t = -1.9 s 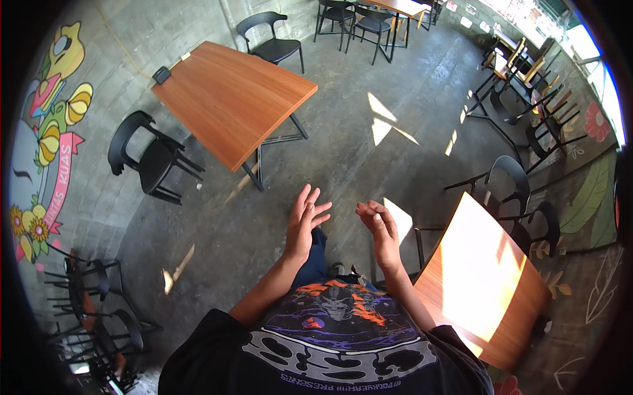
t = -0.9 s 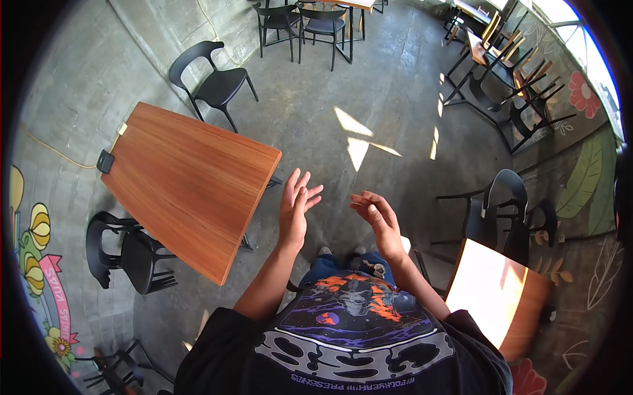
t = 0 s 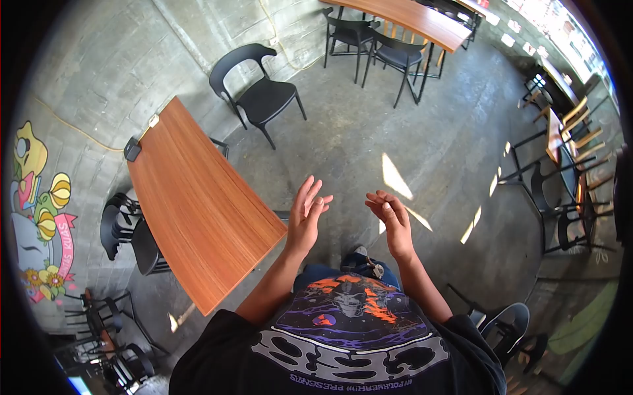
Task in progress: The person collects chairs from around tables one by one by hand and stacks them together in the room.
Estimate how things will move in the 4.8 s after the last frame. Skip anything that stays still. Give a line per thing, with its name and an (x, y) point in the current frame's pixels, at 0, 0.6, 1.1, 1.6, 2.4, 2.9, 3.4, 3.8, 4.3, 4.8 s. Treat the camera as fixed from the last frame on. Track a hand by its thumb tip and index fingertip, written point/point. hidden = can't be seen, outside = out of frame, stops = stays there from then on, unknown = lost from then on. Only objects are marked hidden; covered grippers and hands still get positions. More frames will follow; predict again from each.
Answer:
black plastic chair: (261, 95) (261, 95) (261, 95) (261, 95) (261, 95) (261, 95) (258, 96) (260, 94) (275, 95) (317, 122)
left hand: (319, 199)/(312, 178) (314, 122)/(306, 114) (275, 66)/(271, 65) (255, 60)/(248, 63) (246, 41)/(239, 46) (215, 83)/(210, 92) (221, 88)/(220, 96) (221, 83)/(230, 90) (248, 71)/(260, 79) (319, 120)/(332, 120)
right hand: (386, 203)/(377, 193) (355, 117)/(346, 116) (309, 57)/(303, 60) (277, 41)/(272, 45) (261, 23)/(257, 27) (265, 47)/(268, 44) (272, 54)/(276, 57) (283, 50)/(286, 52) (283, 45)/(285, 48) (287, 70)/(292, 71)

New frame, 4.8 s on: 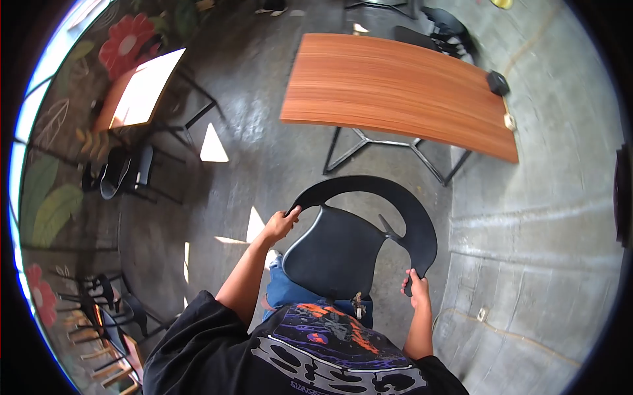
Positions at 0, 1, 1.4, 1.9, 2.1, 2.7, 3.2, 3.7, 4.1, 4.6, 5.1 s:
black plastic chair: (341, 240) (212, 178) (207, 127) (220, 79) (221, 60) (221, 39) (224, 23) (213, 22) (202, 28) (195, 45) (196, 52)
left hand: (299, 206)/(295, 224) (142, 181)/(148, 191) (142, 130)/(147, 135) (166, 81)/(168, 84) (171, 57)/(173, 61) (181, 31)/(183, 34) (189, 12)/(191, 16) (181, 17)/(184, 20) (173, 17)/(173, 21) (171, 32)/(171, 33) (172, 40)/(170, 42)
right hand: (412, 268)/(407, 272) (241, 164)/(243, 165) (241, 94)/(242, 96) (251, 45)/(251, 46) (249, 27)/(249, 29) (246, 8)/(246, 10) outside outside (221, 2)/(221, 3) (210, 22)/(210, 23) (201, 33)/(202, 35)

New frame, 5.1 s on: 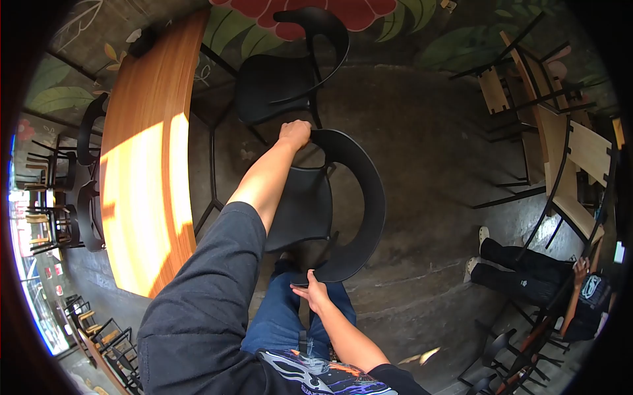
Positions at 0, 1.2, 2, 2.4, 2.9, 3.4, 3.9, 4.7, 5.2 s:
black plastic chair: (311, 205) (289, 199) stops
left hand: (308, 139)/(307, 132) (217, 371)/(227, 353) outside outside outside outside unknown
right hand: (310, 271)/(303, 275) (286, 365)/(274, 349) outside outside outside outside outside outside outside

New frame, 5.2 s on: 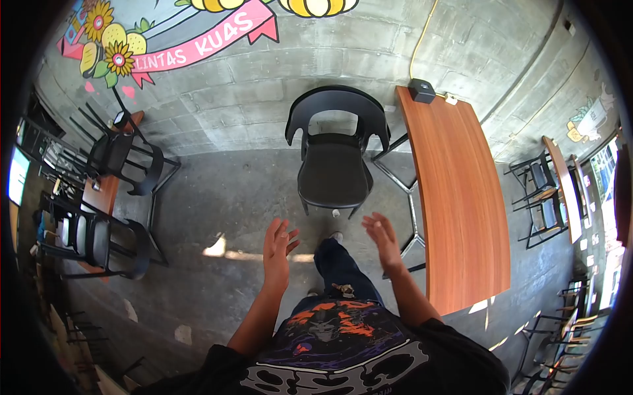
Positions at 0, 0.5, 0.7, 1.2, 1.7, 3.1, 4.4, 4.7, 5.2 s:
black plastic chair: (332, 163) (332, 163) (334, 163) (335, 168) (328, 165) (299, 339) (437, 384) (474, 376) (501, 365)
left hand: (284, 233)/(279, 218) (284, 136)/(281, 140) (291, 129)/(286, 134) (295, 131)/(289, 138) (276, 130)/(275, 132) (272, 292)/(271, 297) (491, 359)/(486, 360) (518, 353)/(514, 354) (536, 348)/(534, 349)
right hand: (378, 221)/(372, 213) (385, 145)/(393, 151) (379, 142)/(381, 148) (378, 144)/(377, 148) (375, 141)/(376, 146) outside outside outside outside

